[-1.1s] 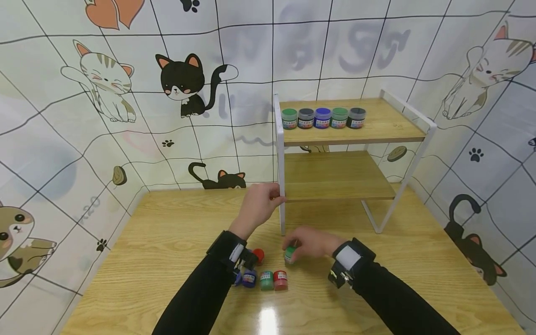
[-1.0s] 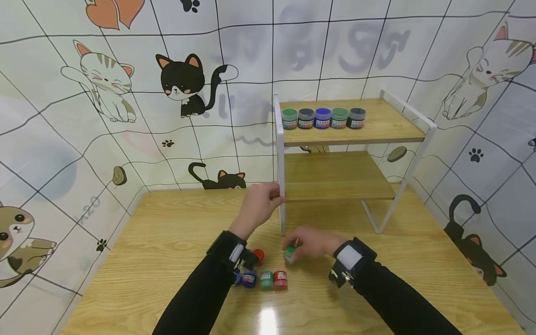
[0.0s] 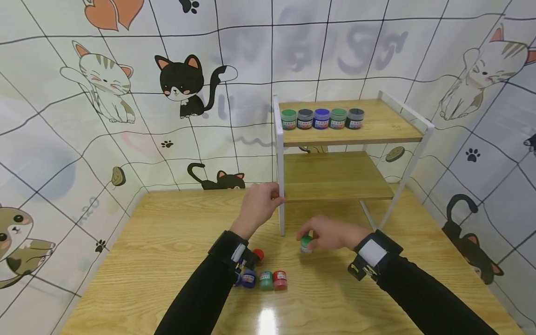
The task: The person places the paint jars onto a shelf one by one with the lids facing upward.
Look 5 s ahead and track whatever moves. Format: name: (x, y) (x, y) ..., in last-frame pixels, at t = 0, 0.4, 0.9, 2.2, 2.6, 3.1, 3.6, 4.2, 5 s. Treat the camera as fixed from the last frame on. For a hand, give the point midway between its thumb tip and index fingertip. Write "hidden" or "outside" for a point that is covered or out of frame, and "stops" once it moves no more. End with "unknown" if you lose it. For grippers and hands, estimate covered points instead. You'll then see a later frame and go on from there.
green paint jar: (307, 244) (317, 239) (331, 227) (366, 141) (378, 120) (379, 117) (373, 120) stops
right hand: (305, 244) (317, 240) (331, 228) (365, 140) (379, 115) (382, 112) (378, 113) (376, 111) (367, 127)

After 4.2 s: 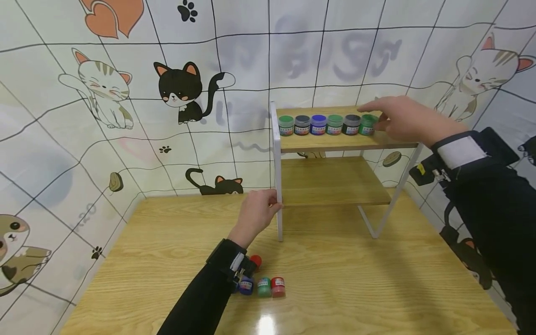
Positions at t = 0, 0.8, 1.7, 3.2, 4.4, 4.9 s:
red paint jar: (278, 287) (278, 287) (278, 287) (278, 283) (279, 272) (279, 265)
right hand: (372, 116) (363, 133) (313, 204) (277, 286) (282, 273) (281, 268)

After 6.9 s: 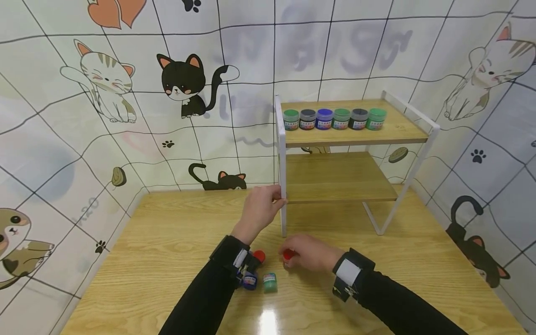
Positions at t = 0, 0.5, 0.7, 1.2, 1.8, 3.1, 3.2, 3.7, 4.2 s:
red paint jar: (288, 257) (291, 251) (293, 248) (308, 238) (325, 220) (355, 154) (358, 150) (387, 139) (406, 131)
right hand: (287, 260) (289, 254) (291, 250) (306, 240) (324, 221) (354, 154) (356, 150) (385, 136) (405, 129)

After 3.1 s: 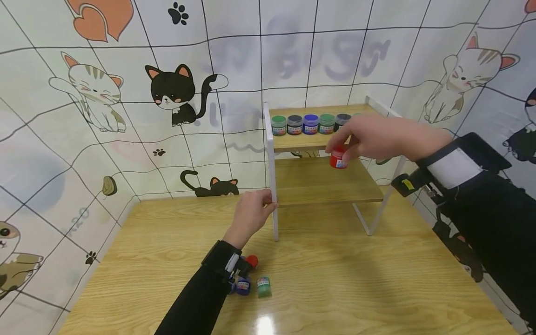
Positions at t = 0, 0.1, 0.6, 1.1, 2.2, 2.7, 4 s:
red paint jar: (339, 157) (342, 153) (369, 142) (387, 134) (376, 124) (376, 124) hidden
right hand: (338, 157) (341, 153) (367, 140) (386, 132) (377, 120) (376, 120) (356, 144)

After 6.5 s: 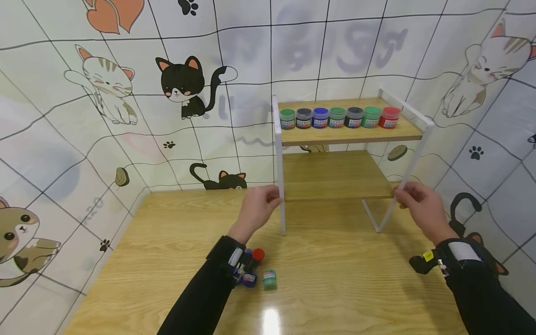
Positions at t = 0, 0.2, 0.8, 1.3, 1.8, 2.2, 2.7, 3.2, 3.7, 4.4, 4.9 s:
green paint jar: (270, 280) (270, 280) (270, 280) (270, 280) (271, 280) (274, 280) (276, 277) (276, 270) (275, 268) (274, 266) (276, 262)
left hand: (286, 199) (285, 197) (272, 234) (278, 277) (280, 285) (280, 281) (284, 281) (284, 276) (282, 273) (281, 269) (284, 262)

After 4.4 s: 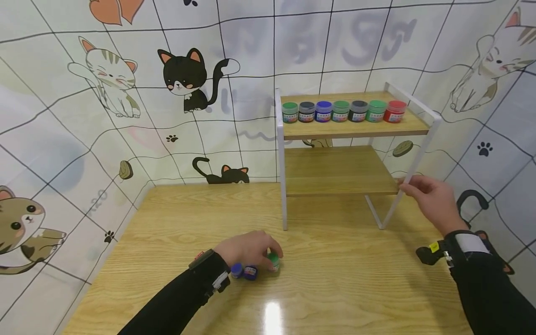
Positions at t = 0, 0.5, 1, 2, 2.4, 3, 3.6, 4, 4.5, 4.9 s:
green paint jar: (274, 261) (276, 257) (281, 244) (309, 207) (310, 190) hidden hidden (296, 178) stops
left hand: (281, 265) (284, 257) (290, 247) (313, 206) (311, 188) (304, 179) (305, 179) (327, 198) (320, 230) (294, 243)

